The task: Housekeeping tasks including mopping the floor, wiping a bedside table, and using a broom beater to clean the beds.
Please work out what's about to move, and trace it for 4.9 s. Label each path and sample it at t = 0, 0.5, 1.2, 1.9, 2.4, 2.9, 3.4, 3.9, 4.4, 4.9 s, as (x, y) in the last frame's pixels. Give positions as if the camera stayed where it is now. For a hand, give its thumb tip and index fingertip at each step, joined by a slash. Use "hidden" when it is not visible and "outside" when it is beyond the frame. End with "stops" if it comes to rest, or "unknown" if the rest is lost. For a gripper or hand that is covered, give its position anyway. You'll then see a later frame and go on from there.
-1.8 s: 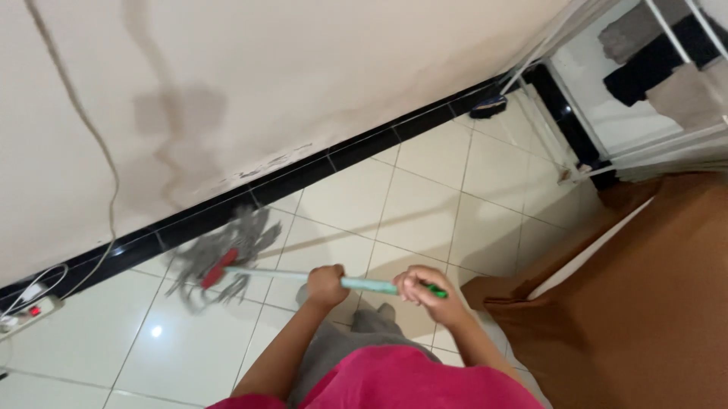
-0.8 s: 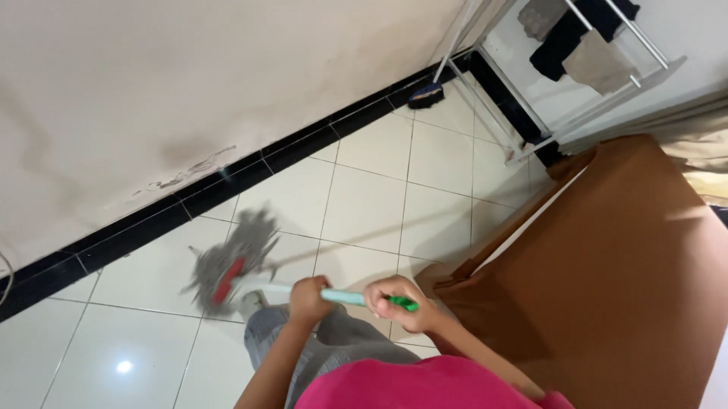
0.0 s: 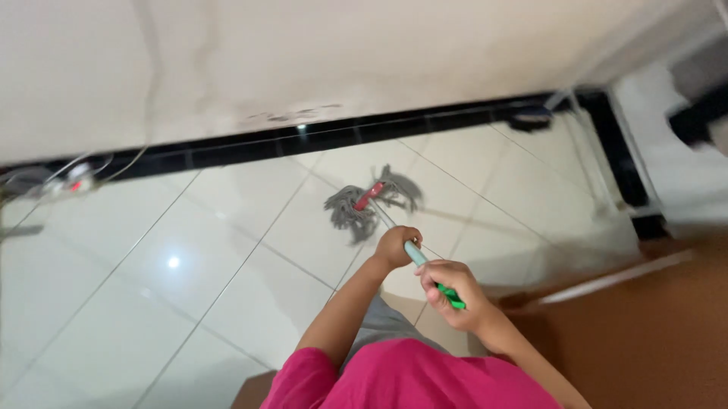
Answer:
grey string mop with green handle: (387, 220) (203, 370) (254, 393) (355, 369) (439, 359) (420, 368) (524, 302) (431, 294) (500, 184) (417, 213)
left hand: (417, 248)/(418, 244) (281, 342)/(278, 342) (324, 348)/(325, 343) (410, 350)/(413, 341) (472, 352)/(471, 346) (459, 370)/(460, 359) (519, 332)/(522, 324) (467, 300)/(462, 298) (508, 222)/(509, 216) (447, 227)/(443, 227)
right hand: (426, 289)/(434, 288) (316, 371)/(323, 372) outside outside outside (551, 397)/(541, 397) outside (578, 306)/(580, 324) (561, 242)/(567, 255) (535, 209)/(530, 225)

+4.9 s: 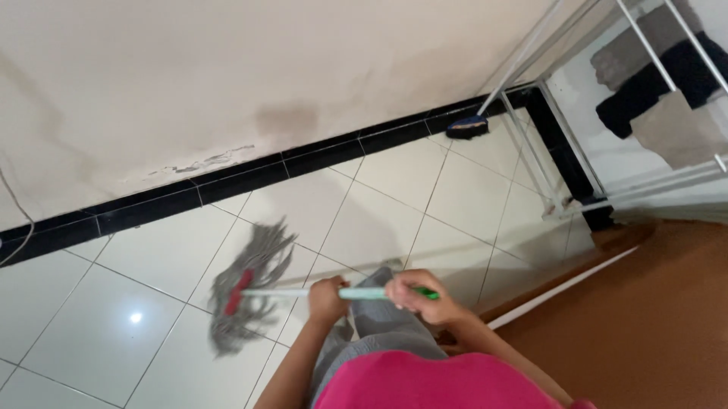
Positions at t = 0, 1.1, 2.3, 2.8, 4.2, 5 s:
grey string mop with green handle: (291, 292) (340, 186) (373, 130) (443, 88) (499, 186) (552, 242)
left hand: (348, 288)/(344, 288) (385, 208)/(382, 206) (412, 173)/(414, 166) (453, 146)/(454, 142) (488, 248)/(487, 248) (525, 297)/(531, 296)
right hand: (400, 287)/(401, 303) (450, 192)/(452, 201) (491, 111)/(488, 135) (476, 102)/(481, 111) (593, 172)/(569, 189) (621, 310)/(591, 318)

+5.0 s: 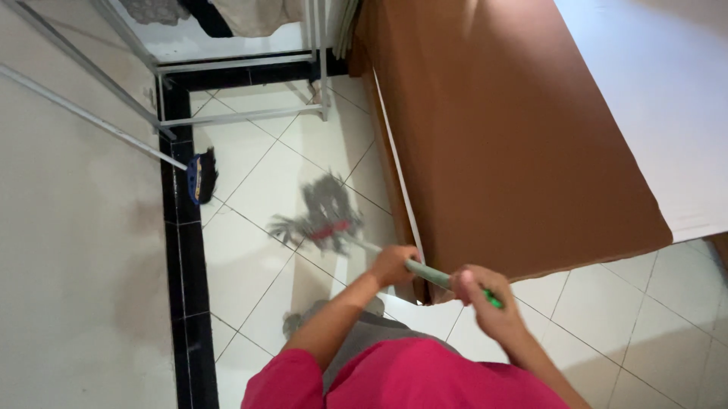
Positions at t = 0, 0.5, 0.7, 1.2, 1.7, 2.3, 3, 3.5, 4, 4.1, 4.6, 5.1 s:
grey string mop with green handle: (371, 248) (370, 198) (351, 157) (363, 191) (354, 112) (338, 139) (328, 144) (309, 77) (264, 29) (272, 42) (184, 45) (225, 25)
left hand: (417, 270)/(417, 262) (403, 235)/(404, 228) (372, 205)/(375, 197) (398, 237)/(401, 241) (361, 169)/(367, 160) (386, 182)/(385, 177) (387, 173)/(384, 171) (398, 101)/(404, 87) (313, 41)/(313, 34) (312, 43)/(312, 38) (247, 79)/(249, 74) (292, 51)/(293, 48)
right hand: (466, 277)/(465, 299) (422, 238)/(425, 257) (372, 211)/(380, 226) (393, 168)/(386, 196) (340, 146)/(349, 162) (407, 116)/(415, 136) (426, 127)/(433, 140) unknown

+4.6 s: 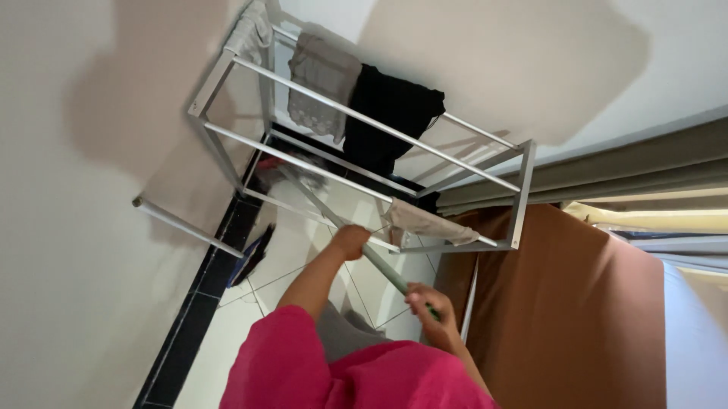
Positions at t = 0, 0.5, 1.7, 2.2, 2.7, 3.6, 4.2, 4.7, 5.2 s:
grey string mop with green handle: (332, 217) (390, 244) (454, 353) outside outside outside outside outside outside
left hand: (364, 250)/(369, 247) (428, 270)/(431, 266) (585, 399)/(568, 373) (365, 375)/(361, 376) (313, 397)/(305, 395) outside outside outside outside
right hand: (417, 302)/(416, 312) (488, 305)/(492, 327) unknown

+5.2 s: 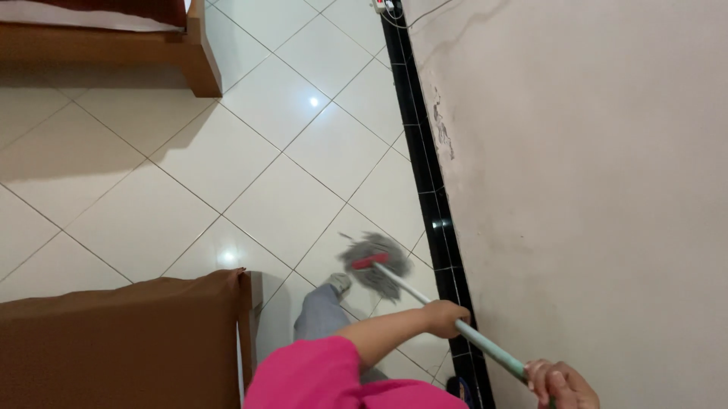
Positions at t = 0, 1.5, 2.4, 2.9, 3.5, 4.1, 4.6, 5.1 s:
grey string mop with green handle: (419, 297) (376, 196) (382, 148) (270, 173) (323, 113) (242, 169) (243, 70) (265, 132)
left hand: (462, 331)/(465, 326) (401, 236)/(403, 235) (402, 193)/(410, 191) (320, 203)/(319, 202) (358, 157)/(360, 150) (310, 171)/(306, 162) (298, 98)/(291, 85) (308, 117)/(307, 123)
right hand: (558, 369)/(550, 390) (431, 228)/(426, 241) (432, 172)/(426, 187) (392, 168)/(385, 173) (364, 145)/(360, 156) (350, 73)/(359, 89) (311, 64)/(320, 70) (335, 10)/(348, 19)

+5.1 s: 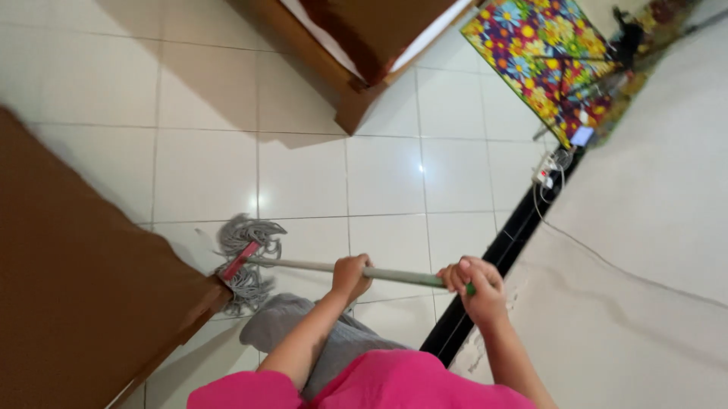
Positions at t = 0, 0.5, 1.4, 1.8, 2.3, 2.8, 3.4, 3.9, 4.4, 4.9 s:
grey string mop with green handle: (318, 267) (434, 207) (508, 232) (510, 193) (522, 271) (529, 236) (555, 329) (551, 318) (580, 348) (611, 235)
left hand: (374, 266)/(368, 269) (441, 242)/(445, 236) (469, 277)/(466, 270) (470, 239)/(471, 236) (466, 322)/(465, 320) (470, 268)/(472, 266) (488, 365)/(487, 363) (487, 354)/(487, 351) (488, 353)/(487, 359) (542, 249)/(546, 250)
right hand: (466, 262)/(468, 282) (506, 285)/(498, 301) (541, 284)/(540, 298) (525, 268)/(514, 272) (596, 322)/(573, 329) (527, 291)/(518, 298) (623, 401)/outside outside (692, 352)/(656, 355) (616, 256)/(607, 266)

